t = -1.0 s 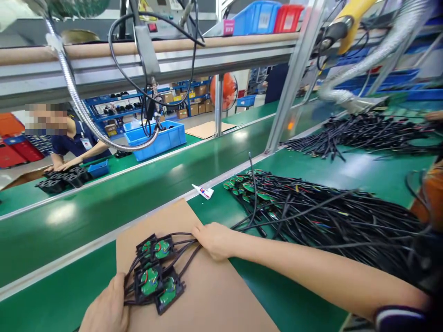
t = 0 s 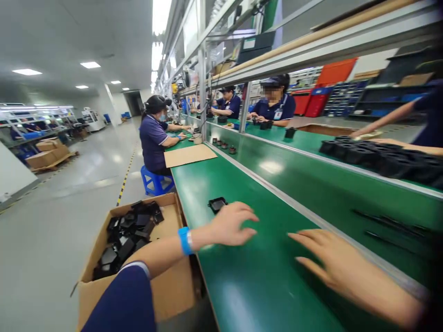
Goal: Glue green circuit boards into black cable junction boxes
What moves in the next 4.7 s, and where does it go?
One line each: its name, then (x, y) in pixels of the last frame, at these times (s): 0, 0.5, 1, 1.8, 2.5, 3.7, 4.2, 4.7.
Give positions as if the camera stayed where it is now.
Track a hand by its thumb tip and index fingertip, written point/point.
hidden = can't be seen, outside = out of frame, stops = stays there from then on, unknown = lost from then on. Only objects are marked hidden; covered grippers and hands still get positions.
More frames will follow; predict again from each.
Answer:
left hand: (252, 231)/(254, 219) (156, 206)/(154, 201) (159, 202)/(158, 199) outside outside (239, 294)/(239, 292) (172, 220)/(170, 215) (226, 237)/(231, 240)

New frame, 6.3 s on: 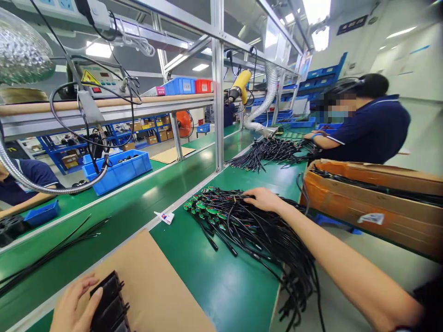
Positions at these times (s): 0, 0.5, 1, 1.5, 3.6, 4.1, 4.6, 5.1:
green circuit board with black cables: hidden (215, 229) (152, 238) (113, 267) outside outside outside (105, 287)
green circuit board with black cables: hidden (205, 238) (131, 272) (86, 289) outside outside outside outside
green circuit board with black cables: hidden (190, 242) (112, 301) (75, 288) outside outside stops
green circuit board with black cables: hidden (179, 247) (100, 319) (56, 297) outside outside stops
green circuit board with black cables: hidden (176, 260) outside outside hidden outside stops
left hand: (101, 289)/(99, 281) (216, 290)/(210, 223) outside/(138, 256) (19, 309)/(108, 263) unknown
right hand: (243, 190)/(245, 192) (214, 243)/(199, 216) (213, 239)/(205, 216) (182, 260)/(186, 252) (199, 203)/(203, 203) (119, 319)/(131, 317) outside (126, 263)/(127, 268)

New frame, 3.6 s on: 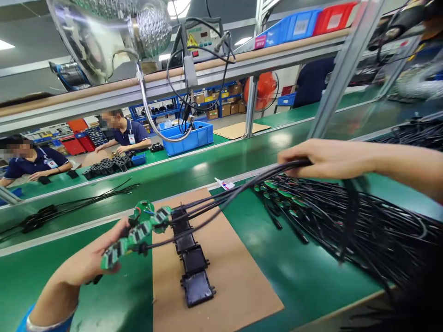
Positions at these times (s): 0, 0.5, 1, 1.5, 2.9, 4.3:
green circuit board with black cables: (163, 217) (190, 234) (191, 239) (180, 212) stops
green circuit board with black cables: (144, 213) (191, 244) (189, 245) (189, 245) (178, 224) (182, 225)
green circuit board with black cables: (141, 231) (215, 279) (215, 279) (215, 279) (215, 279) (202, 263)
green circuit board with black cables: (123, 246) (202, 298) stops
green circuit board with black cables: (111, 257) (186, 314) stops
left hand: (123, 262)/(134, 227) (159, 308)/(181, 254) (173, 261)/(174, 262) (162, 220)/(165, 220) (160, 234)/(160, 243) (179, 270)/(180, 270)
right hand: (286, 174)/(291, 176) (198, 229)/(202, 233) (195, 243)/(195, 242) (194, 206)/(194, 209) (189, 221)/(190, 220) (197, 259)/(197, 258)

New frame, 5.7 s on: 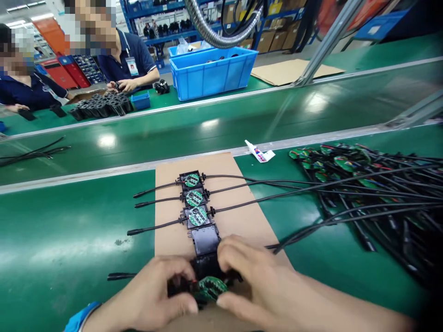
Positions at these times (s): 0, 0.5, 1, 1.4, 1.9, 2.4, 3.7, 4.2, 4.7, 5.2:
green circuit board with black cables: (212, 289) (208, 241) stops
green circuit board with black cables: (196, 304) (196, 304) (196, 304) (203, 295) (212, 274) (215, 268) stops
white glue tube: (260, 152) (260, 152) (260, 152) (260, 152) (260, 152) (258, 150) (203, 195) (189, 176) (195, 182) (200, 180)
left hand: (199, 301)/(194, 289) (179, 244)/(184, 240) (176, 249)/(183, 238) (177, 297)/(185, 284) (184, 281)/(189, 274) (190, 237)/(195, 234) (204, 196)/(206, 198) (197, 181)/(198, 182) (202, 191)/(204, 198) (210, 189)/(205, 191)
right hand: (229, 292)/(229, 277) (236, 225)/(235, 232) (237, 229)/(236, 233) (265, 262)/(269, 274) (272, 259)/(276, 274) (252, 137)/(252, 137) (206, 190)/(210, 207) (205, 193)/(209, 192) (206, 192)/(214, 196) (205, 185)/(212, 196)

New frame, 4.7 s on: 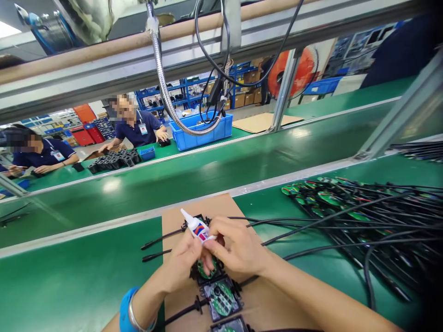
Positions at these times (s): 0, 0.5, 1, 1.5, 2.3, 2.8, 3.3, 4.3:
white glue tube: (199, 229) (202, 226) (202, 230) (212, 212) (191, 213) (194, 214) (198, 212) (195, 231)
left hand: (204, 238)/(208, 245) (211, 236)/(209, 238) (207, 236)/(211, 240) (214, 260)/(219, 247) (204, 260)/(204, 240) (203, 259)/(204, 240) (201, 260)/(204, 241) (194, 270)/(203, 264)
right hand: (208, 239)/(216, 242) (207, 232)/(215, 242) (212, 244)/(210, 245) (210, 214)/(210, 221) (189, 213)/(194, 217) (192, 213)/(197, 217) (196, 210)/(201, 215) (195, 231)/(198, 238)

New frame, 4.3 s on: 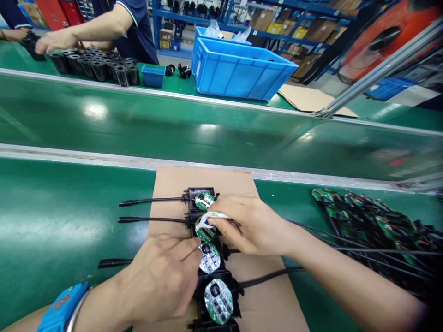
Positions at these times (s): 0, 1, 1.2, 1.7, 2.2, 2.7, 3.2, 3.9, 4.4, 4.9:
white glue tube: (215, 219) (224, 214) (235, 228) (223, 252) (234, 260) (236, 252) (230, 302) (252, 311) outside outside
left hand: (195, 265)/(206, 257) (197, 268)/(207, 257) (203, 302)/(213, 292) (204, 313)/(208, 292) (204, 315)/(209, 294) (207, 329)/(211, 303) outside outside outside outside
right hand: (214, 219)/(212, 226) (225, 213)/(223, 220) (235, 228)/(231, 233) (223, 253)/(221, 259) (240, 260)/(235, 268) (241, 254)/(234, 258) (233, 302)/(229, 309) (256, 314)/(249, 316) outside outside

